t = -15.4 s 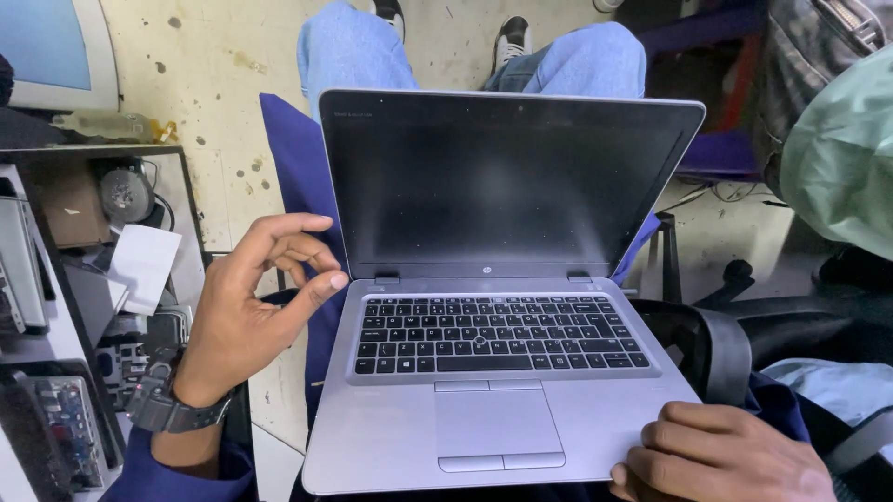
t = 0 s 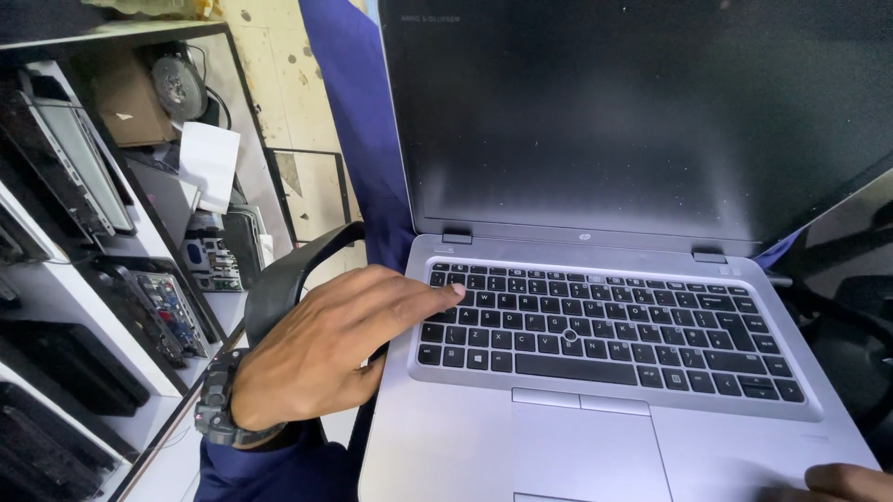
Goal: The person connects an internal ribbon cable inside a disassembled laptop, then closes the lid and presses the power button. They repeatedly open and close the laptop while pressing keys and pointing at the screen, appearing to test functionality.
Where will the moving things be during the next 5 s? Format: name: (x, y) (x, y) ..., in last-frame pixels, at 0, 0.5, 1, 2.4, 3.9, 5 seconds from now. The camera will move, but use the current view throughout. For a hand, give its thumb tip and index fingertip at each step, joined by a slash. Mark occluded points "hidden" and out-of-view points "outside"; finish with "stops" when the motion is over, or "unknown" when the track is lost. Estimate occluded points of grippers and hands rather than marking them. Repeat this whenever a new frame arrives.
silver HP laptop: (583, 258) (581, 258) (582, 267) (602, 272) (693, 263) (645, 267)
left hand: (372, 335)/(454, 291) (376, 334)/(450, 288) (335, 345)/(425, 286) (373, 285)/(395, 252) (272, 333)/(318, 352) (272, 340)/(313, 347)

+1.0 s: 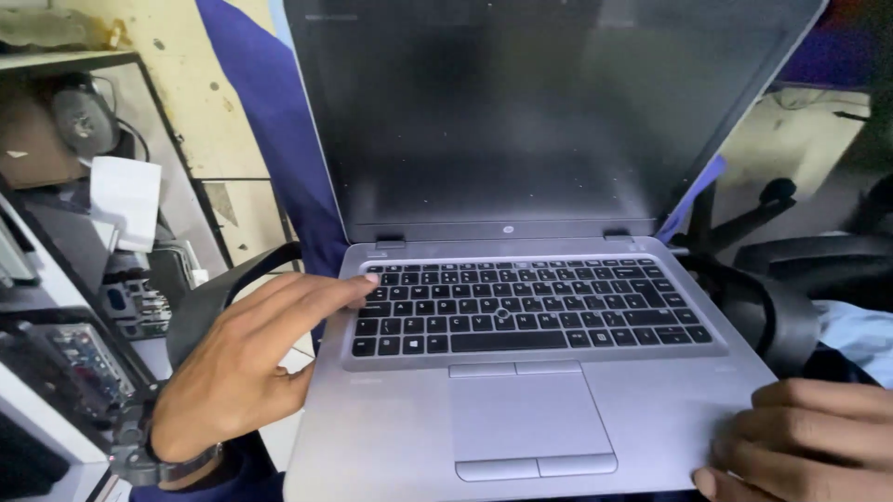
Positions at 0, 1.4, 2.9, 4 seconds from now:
silver HP laptop: (509, 251) (527, 254) (587, 223) (549, 233)
left hand: (277, 361)/(363, 287) (310, 292)/(330, 259) (191, 330)/(252, 359) (190, 334)/(245, 352)
right hand: (694, 501)/(702, 481) (749, 270)/(728, 243) (865, 249)/(860, 260) (884, 244)/(885, 264)

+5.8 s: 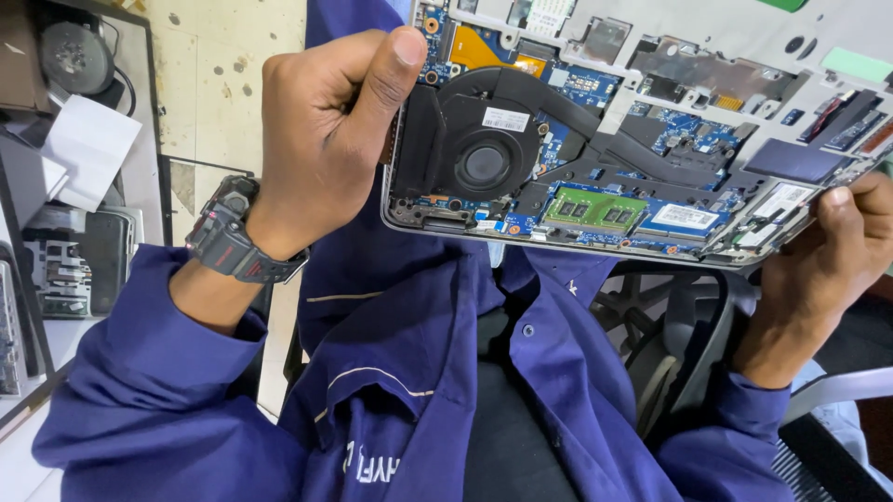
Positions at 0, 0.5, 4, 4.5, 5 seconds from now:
silver HP laptop: (621, 109) (624, 107) (596, 91) (591, 105) (509, 113)
right hand: (833, 194)/(830, 209) (830, 191)/(824, 210) (786, 199)/(786, 221) (769, 197)/(789, 231) (745, 208)/(753, 227)

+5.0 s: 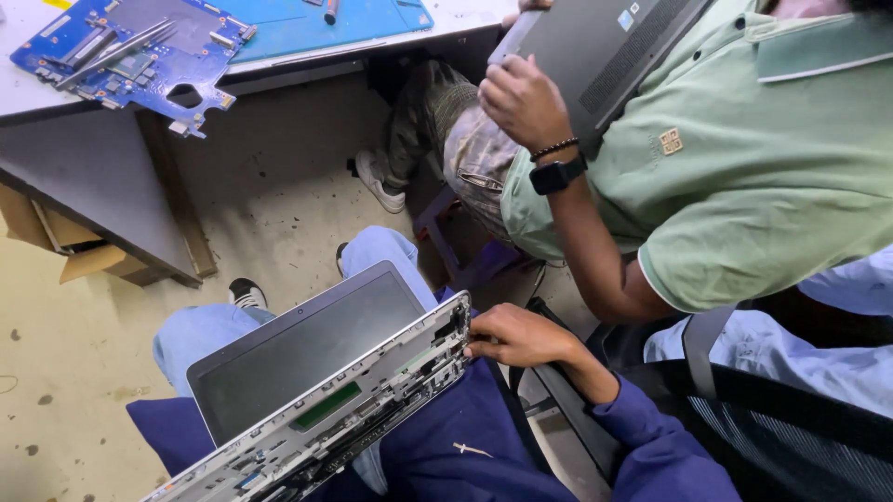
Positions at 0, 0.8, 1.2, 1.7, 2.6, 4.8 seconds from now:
left hand: (225, 475)/(213, 473) (237, 460)/(213, 451) (241, 455)/(214, 443) (248, 445)/(217, 427) (271, 485)/(229, 443) unknown
right hand: (467, 347)/(484, 350) (472, 348)/(487, 353) (472, 348)/(488, 350) (470, 347)/(484, 352) (467, 348)/(487, 350) (551, 114)/(596, 85)

